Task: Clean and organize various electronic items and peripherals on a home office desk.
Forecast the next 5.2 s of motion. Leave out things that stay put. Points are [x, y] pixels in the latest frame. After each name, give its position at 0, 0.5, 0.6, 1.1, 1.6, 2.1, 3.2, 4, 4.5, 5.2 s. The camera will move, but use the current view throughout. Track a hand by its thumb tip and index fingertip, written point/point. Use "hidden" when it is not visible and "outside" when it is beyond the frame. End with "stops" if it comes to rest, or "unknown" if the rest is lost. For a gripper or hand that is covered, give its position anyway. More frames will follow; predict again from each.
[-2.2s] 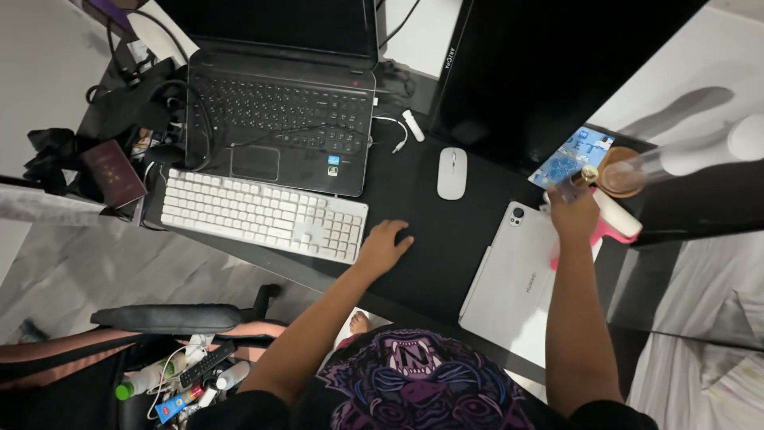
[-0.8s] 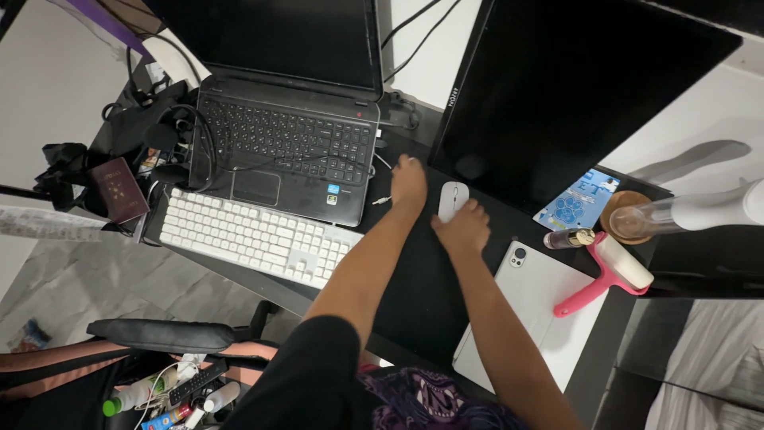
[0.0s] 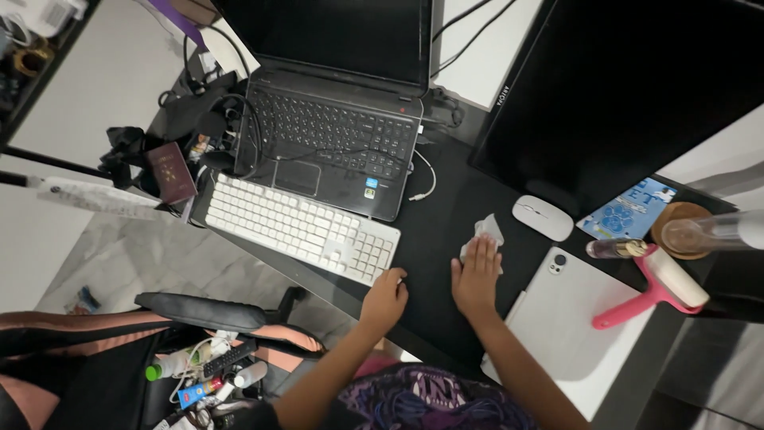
small white tube: hidden hidden hidden hidden hidden [395, 178] [426, 207] [291, 358] [291, 369] [272, 422]
white cleaning wipe: [483, 236] [464, 194] [465, 197] [463, 182] [442, 130] [445, 181] [444, 277] [377, 260] [439, 283] [274, 219]
white USB cable: [431, 171] [438, 159] [437, 159] [428, 155] [439, 169] [433, 167] [445, 156] stops
left hand: [404, 284]/[403, 273] [429, 187]/[423, 171] [431, 185]/[429, 181] [423, 166]/[420, 159] [417, 204]/[419, 195] [423, 183]/[413, 180] [426, 212]/[424, 204] [294, 351]/[292, 346] [292, 366]/[290, 361] [274, 415]/[270, 413]
right hand: [454, 258]/[474, 234] [466, 224]/[457, 195] [466, 224]/[456, 195] [451, 203]/[455, 182] [425, 152]/[430, 130] [427, 204]/[420, 185] [446, 299]/[431, 276] [374, 285]/[370, 260] [429, 304]/[428, 279] [298, 234]/[272, 225]

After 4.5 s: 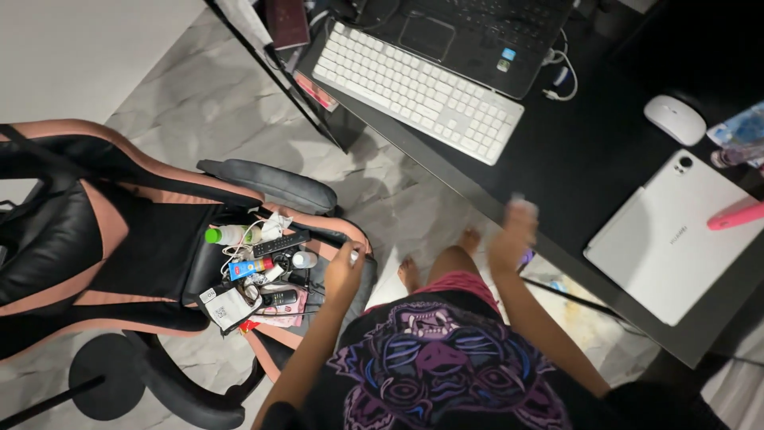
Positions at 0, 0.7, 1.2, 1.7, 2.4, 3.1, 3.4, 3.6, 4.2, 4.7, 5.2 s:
small white tube: [355, 254] [327, 297] [347, 259] [358, 233] [359, 119] [420, 73] [455, 86] [473, 113] [518, 171] [522, 184] [570, 220]
white cleaning wipe: [521, 207] [362, 103] [556, 231] [405, 158] [571, 155] [597, 160] [562, 224] [563, 297] [590, 311] [590, 293] [647, 349]
left hand: [362, 249]/[359, 245] [335, 290]/[329, 288] [354, 250]/[349, 248] [365, 226]/[360, 221] [359, 122]/[354, 110] [423, 81]/[431, 70] [457, 96]/[466, 88] [476, 124]/[485, 116] [515, 178]/[523, 174] [522, 191]/[530, 188] [571, 228]/[575, 221]
right hand: [502, 225]/[511, 200] [381, 126]/[358, 109] [560, 249]/[544, 228] [412, 181]/[398, 164] [562, 172]/[569, 152] [589, 177]/[602, 164] [542, 238]/[563, 218] [536, 298]/[561, 287] [569, 302]/[596, 305] [575, 294]/[599, 298] [628, 343]/[644, 341]

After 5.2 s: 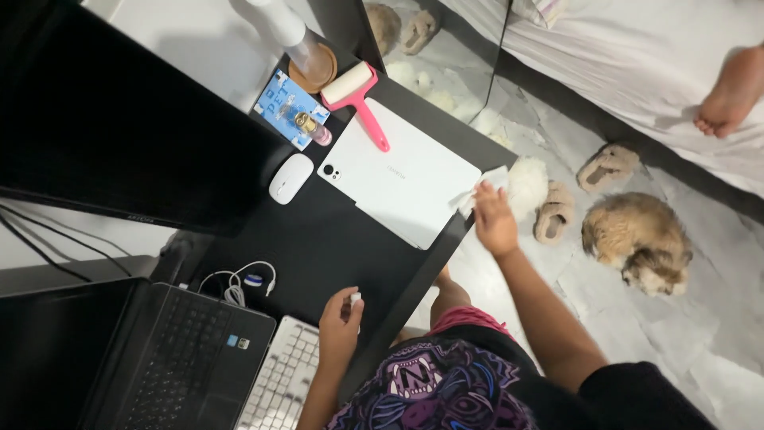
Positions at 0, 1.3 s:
small white tube: [353, 301] [333, 214]
white cleaning wipe: [481, 190] [486, 124]
left hand: [361, 302]/[356, 290] [337, 217]/[331, 205]
right hand: [478, 207]/[474, 193] [487, 132]/[491, 135]

